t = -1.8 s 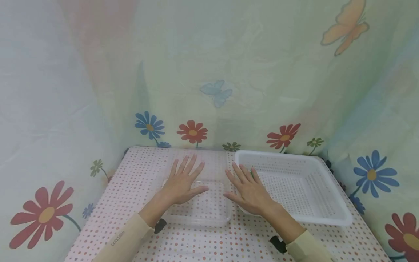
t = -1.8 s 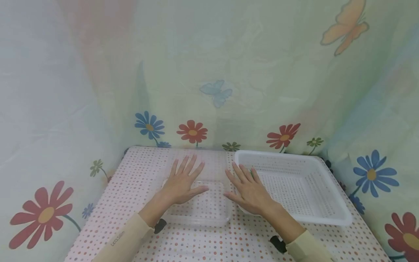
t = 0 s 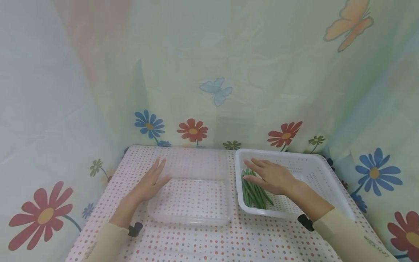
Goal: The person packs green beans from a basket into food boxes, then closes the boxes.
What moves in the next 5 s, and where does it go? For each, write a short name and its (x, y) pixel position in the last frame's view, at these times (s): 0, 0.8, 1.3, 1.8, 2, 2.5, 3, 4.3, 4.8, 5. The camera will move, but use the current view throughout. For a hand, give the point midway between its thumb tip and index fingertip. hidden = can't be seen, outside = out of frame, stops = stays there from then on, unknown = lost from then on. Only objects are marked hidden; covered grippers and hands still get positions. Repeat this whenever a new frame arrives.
green bean: hidden hidden hidden hidden hidden hidden hidden (226, 181) (201, 186) (190, 188)
right hand: (255, 170) (260, 190) (259, 191) (260, 192) (260, 192) (258, 189) (257, 187) (238, 177) (213, 183) (203, 184)

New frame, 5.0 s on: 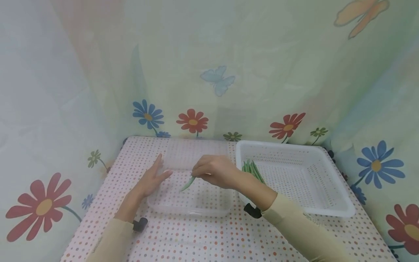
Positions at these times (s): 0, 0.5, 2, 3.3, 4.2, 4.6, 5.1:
green bean: (191, 181) (181, 185) (180, 190) stops
right hand: (204, 178) (193, 183) (189, 195) (193, 178) (234, 143) (247, 148) (259, 161)

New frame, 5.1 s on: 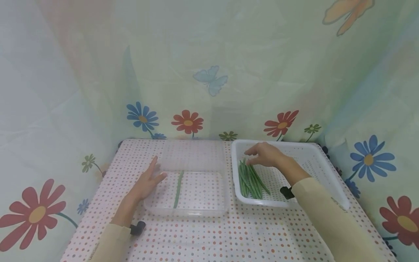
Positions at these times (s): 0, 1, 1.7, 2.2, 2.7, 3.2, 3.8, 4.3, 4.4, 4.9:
green bean: (258, 179) (258, 179) (259, 180) (259, 180) (261, 179) (261, 177) (257, 171) (246, 159) (243, 159) (219, 160)
right hand: (254, 159) (257, 173) (259, 171) (260, 171) (263, 172) (264, 173) (263, 167) (253, 154) (250, 154) (225, 148)

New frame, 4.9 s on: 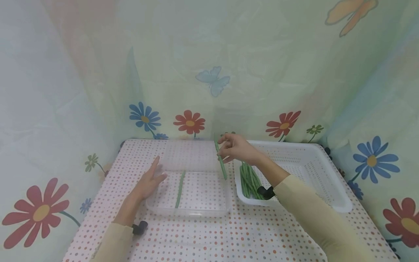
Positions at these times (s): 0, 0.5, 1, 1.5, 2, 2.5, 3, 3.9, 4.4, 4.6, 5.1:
green bean: (221, 160) (198, 158) (188, 163) (183, 168) (181, 177) (182, 186) (187, 190) (183, 190) stops
right hand: (227, 148) (206, 151) (196, 157) (191, 163) (189, 172) (190, 180) (196, 185) (193, 182) (189, 177) (188, 174) (195, 158)

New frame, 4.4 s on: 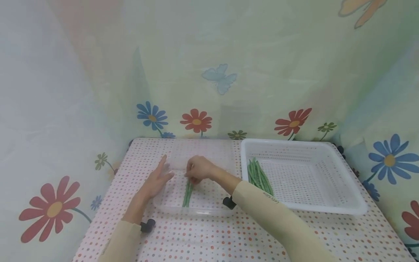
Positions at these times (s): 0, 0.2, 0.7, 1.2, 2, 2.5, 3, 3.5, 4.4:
right hand: (195, 176) (195, 173) (202, 157) (213, 148) (239, 144) (254, 143) (258, 147) (263, 159) (265, 170)

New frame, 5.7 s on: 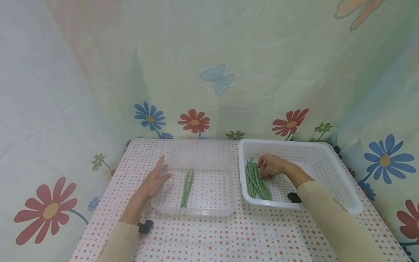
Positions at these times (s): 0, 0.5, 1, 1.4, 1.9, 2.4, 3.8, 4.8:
green bean: hidden (261, 180) (261, 178) (260, 175) (259, 170) (249, 161) (201, 167) (187, 169)
right hand: (268, 173) (268, 175) (268, 174) (266, 170) (265, 164) (255, 152) (206, 159) (192, 162)

